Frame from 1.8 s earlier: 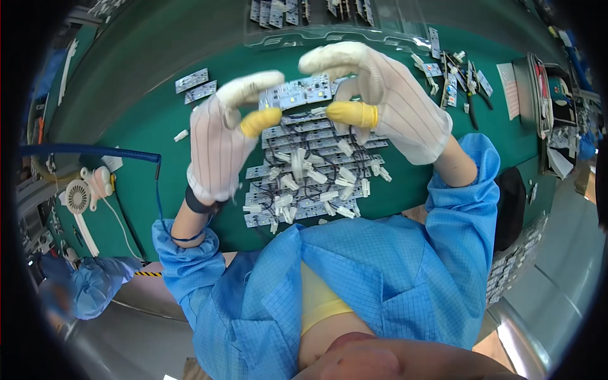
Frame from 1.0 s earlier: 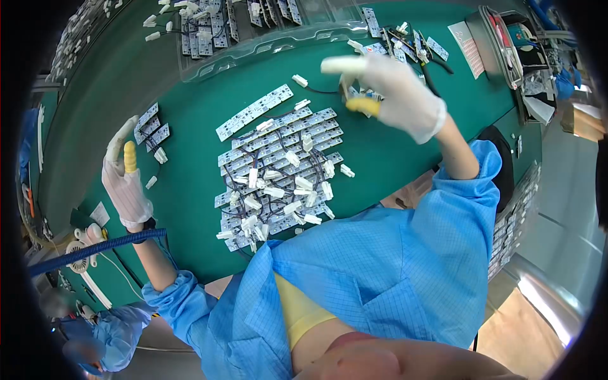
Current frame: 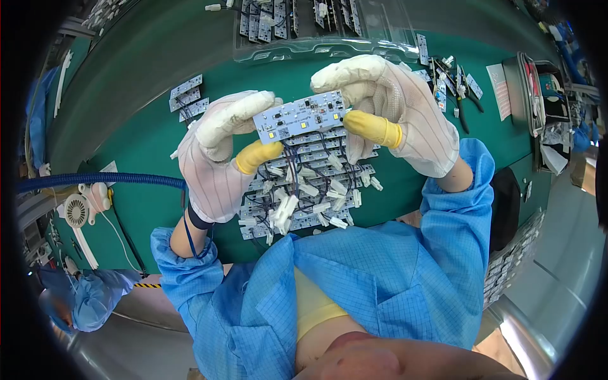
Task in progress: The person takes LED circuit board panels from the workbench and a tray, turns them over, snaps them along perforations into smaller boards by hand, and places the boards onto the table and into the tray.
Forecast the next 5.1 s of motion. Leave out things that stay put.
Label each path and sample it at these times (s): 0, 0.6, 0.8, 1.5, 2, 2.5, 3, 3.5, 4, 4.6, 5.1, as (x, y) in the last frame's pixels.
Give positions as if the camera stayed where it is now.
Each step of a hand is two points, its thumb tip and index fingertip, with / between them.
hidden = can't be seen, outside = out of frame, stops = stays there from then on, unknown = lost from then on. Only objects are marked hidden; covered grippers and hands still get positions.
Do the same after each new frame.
small LED board with wire: (301, 117) (300, 121) (301, 120) (301, 119) (261, 89) (198, 119) (198, 119) (198, 119) (198, 119) (198, 119) hidden
small LED board with wire: hidden hidden hidden hidden hidden (404, 113) (308, 141) (303, 120) (300, 120) (298, 124) (287, 102)
left hand: (283, 146)/(266, 100) (281, 153)/(262, 102) (278, 148)/(262, 101) (251, 150)/(260, 122) (229, 89)/(232, 70) (169, 96)/(172, 80) (313, 149)/(309, 108) (291, 150)/(273, 96) (283, 143)/(264, 97) (269, 137)/(260, 108) (253, 100)/(252, 72)
right hand: (345, 126)/(324, 74) (347, 131)/(328, 82) (344, 134)/(328, 79) (346, 119)/(327, 100) (332, 127)/(315, 70) (406, 110)/(398, 80) (331, 156)/(315, 122) (331, 130)/(315, 92) (340, 147)/(322, 86) (344, 128)/(326, 104) (331, 126)/(308, 86)

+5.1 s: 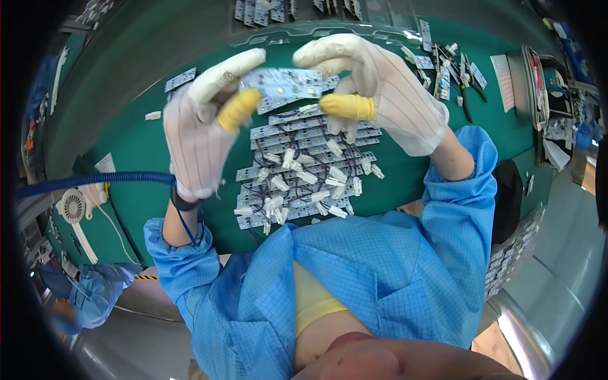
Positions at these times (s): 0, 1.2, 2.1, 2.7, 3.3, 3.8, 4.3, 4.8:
small LED board with red arrow sticker: hidden hidden (332, 99) (301, 119) (319, 109) (237, 84) (254, 91) (298, 108)
left hand: (245, 82)/(245, 53) (110, 38)/(104, 29) (299, 139)/(297, 91) (253, 168)/(260, 133) (263, 170)/(281, 130) (212, 89)/(217, 64) (230, 92)/(235, 69) (275, 121)/(264, 85)
right hand: (329, 108)/(305, 67) (463, 19)/(459, 3) (329, 145)/(304, 28) (344, 105)/outside (345, 82)/outside (502, 55)/(506, 54) (510, 57)/(515, 50) (334, 142)/(308, 74)

